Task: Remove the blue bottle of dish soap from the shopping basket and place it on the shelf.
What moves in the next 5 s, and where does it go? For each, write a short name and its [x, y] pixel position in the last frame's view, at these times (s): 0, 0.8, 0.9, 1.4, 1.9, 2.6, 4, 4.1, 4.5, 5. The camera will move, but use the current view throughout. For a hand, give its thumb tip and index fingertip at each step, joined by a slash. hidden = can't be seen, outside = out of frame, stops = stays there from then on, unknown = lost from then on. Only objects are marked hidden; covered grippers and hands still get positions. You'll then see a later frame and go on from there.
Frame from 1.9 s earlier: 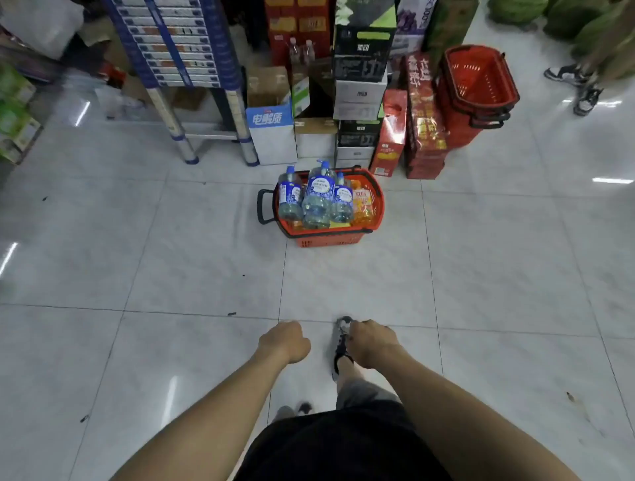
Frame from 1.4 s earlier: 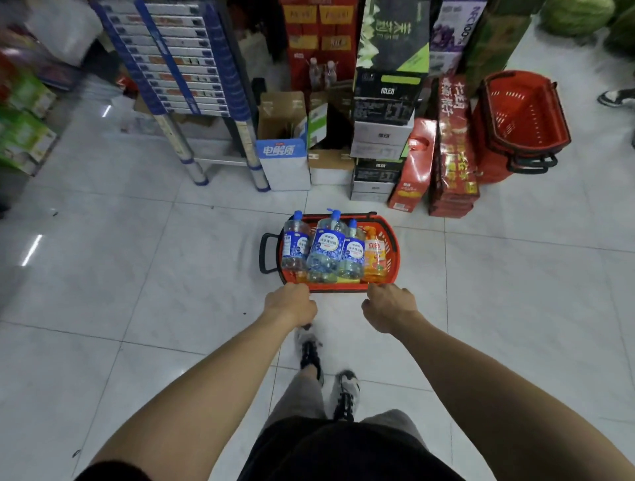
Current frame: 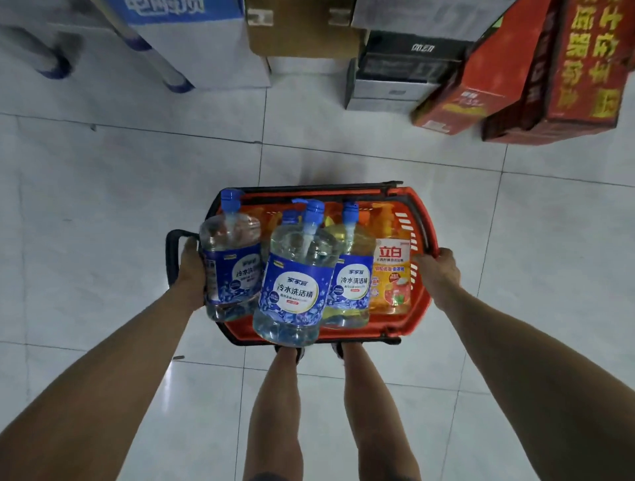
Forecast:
red shopping basket: [319, 266] [328, 291] [332, 308] [371, 400] [440, 439] outside outside outside outside outside
blue dish soap pump bottle: [296, 283] [299, 306] [299, 323] [318, 413] [394, 428] outside outside outside outside outside
blue dish soap pump bottle: [349, 275] [360, 302] [368, 321] [447, 441] outside outside outside outside outside outside
left hand: [197, 238]/[231, 249] [206, 262]/[228, 279] [197, 274]/[222, 291] [130, 365]/[171, 376] [272, 263]/[268, 305] outside outside outside outside outside
right hand: [412, 252]/[429, 253] [441, 283]/[450, 291] [459, 300]/[467, 310] [598, 402]/[611, 418] outside outside outside outside outside outside

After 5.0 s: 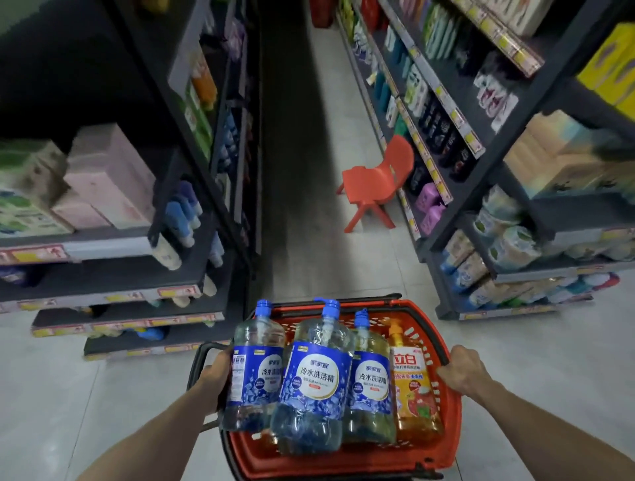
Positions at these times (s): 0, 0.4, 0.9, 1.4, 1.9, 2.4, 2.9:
red shopping basket: [339, 387] [336, 269] [323, 190] [317, 138] [315, 85] [310, 62] [315, 38]
blue dish soap pump bottle: [316, 382] [317, 267] [305, 188] [302, 135] [301, 83] [297, 61] [303, 38]
blue dish soap pump bottle: [369, 382] [359, 263] [340, 184] [331, 133] [326, 82] [320, 60] [323, 37]
left hand: [235, 350]/[249, 373] [257, 249]/[268, 262] [248, 175]/[260, 189] [250, 125]/[260, 140] [260, 75]/[270, 81] [262, 49]/[268, 67] [273, 29]/[276, 48]
right hand: [428, 365]/[443, 365] [412, 255]/[417, 256] [384, 178]/[387, 177] [370, 128]/[374, 129] [361, 83]/[364, 78] [350, 59]/[353, 54] [350, 34]/[352, 30]

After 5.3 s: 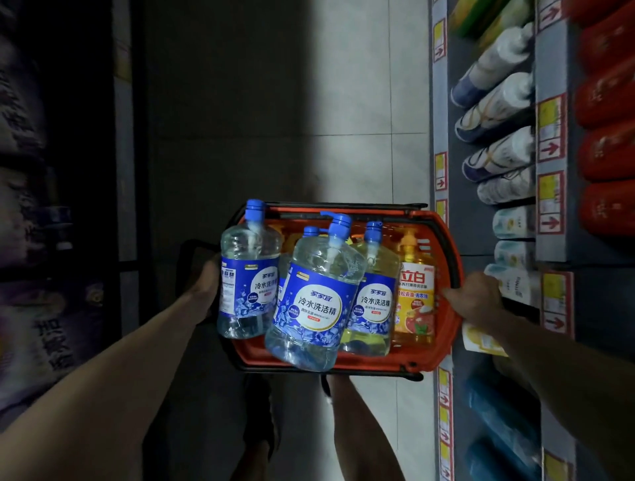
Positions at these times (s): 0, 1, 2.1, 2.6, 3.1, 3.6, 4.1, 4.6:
blue dish soap pump bottle: [316, 300] [325, 305] [326, 300] [326, 300] [329, 302] [321, 306] [218, 414] hidden
left hand: [231, 251]/[251, 270] [232, 275]/[245, 288] [222, 433]/[220, 399] [318, 343]/[293, 300] [305, 271]/[318, 284] [287, 292]/[305, 293] outside/[167, 427] unknown
right hand: [443, 287]/[457, 298] [440, 292]/[460, 302] [346, 423]/[368, 361] [348, 339]/[355, 329] [330, 306]/[335, 302] [315, 309]/[343, 290] outside/[232, 366] unknown

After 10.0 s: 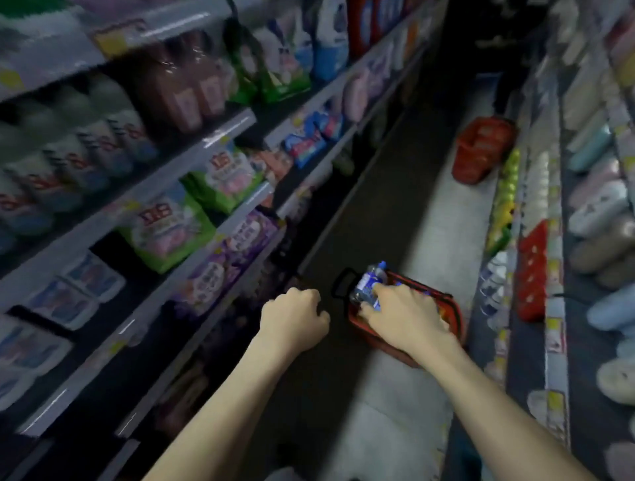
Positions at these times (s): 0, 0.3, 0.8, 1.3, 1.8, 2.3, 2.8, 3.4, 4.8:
blue dish soap pump bottle: hidden [415, 316] [415, 316] [415, 316] [415, 316] [415, 315] [416, 315] [428, 316] [408, 73]
left hand: [326, 308]/[317, 298] [373, 299]/[368, 292] [389, 284]/[385, 281] [406, 289]/[400, 290] [409, 304]/[403, 303] [417, 308]/[403, 311] [425, 314]/[407, 311] [436, 317]/[425, 320] [398, 67]/[399, 65]
right hand: [360, 300]/[376, 302] [405, 300]/[416, 304] [426, 300]/[432, 304] [436, 298]/[442, 301] [424, 321]/[431, 323] [425, 313]/[418, 321] [428, 316]/[422, 326] [430, 310]/[434, 321] [408, 76]/[417, 70]

